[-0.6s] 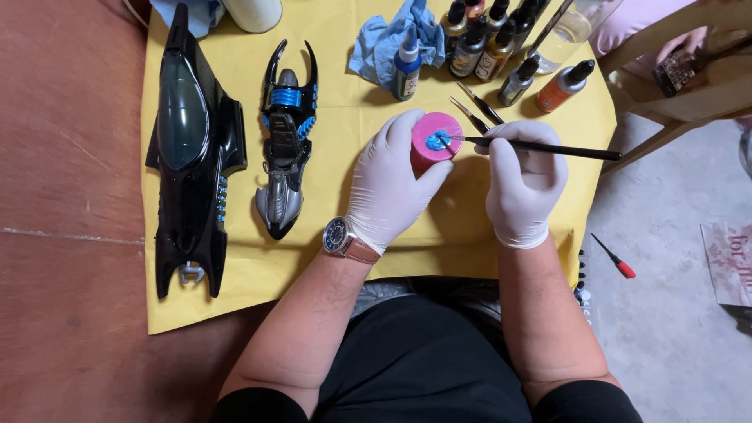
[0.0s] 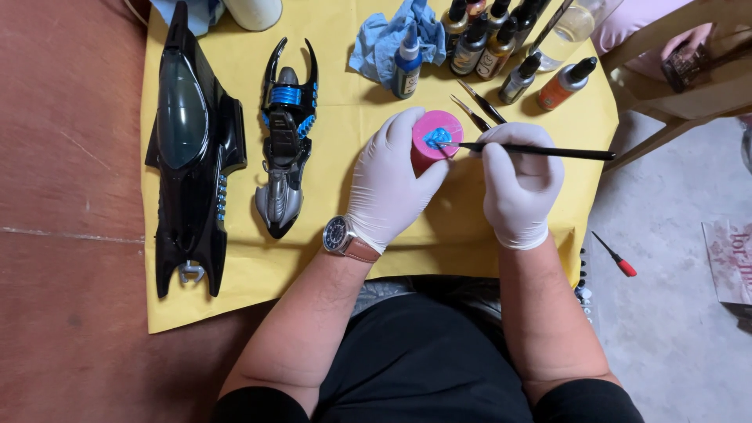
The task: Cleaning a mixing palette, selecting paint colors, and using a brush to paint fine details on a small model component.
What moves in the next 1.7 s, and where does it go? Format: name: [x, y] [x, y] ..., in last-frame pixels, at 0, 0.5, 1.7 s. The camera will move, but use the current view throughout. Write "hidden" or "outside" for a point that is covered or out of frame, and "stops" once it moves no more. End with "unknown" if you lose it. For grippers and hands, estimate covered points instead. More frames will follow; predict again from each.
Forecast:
black-handled paintbrush: [530, 149] [543, 148] [549, 141]

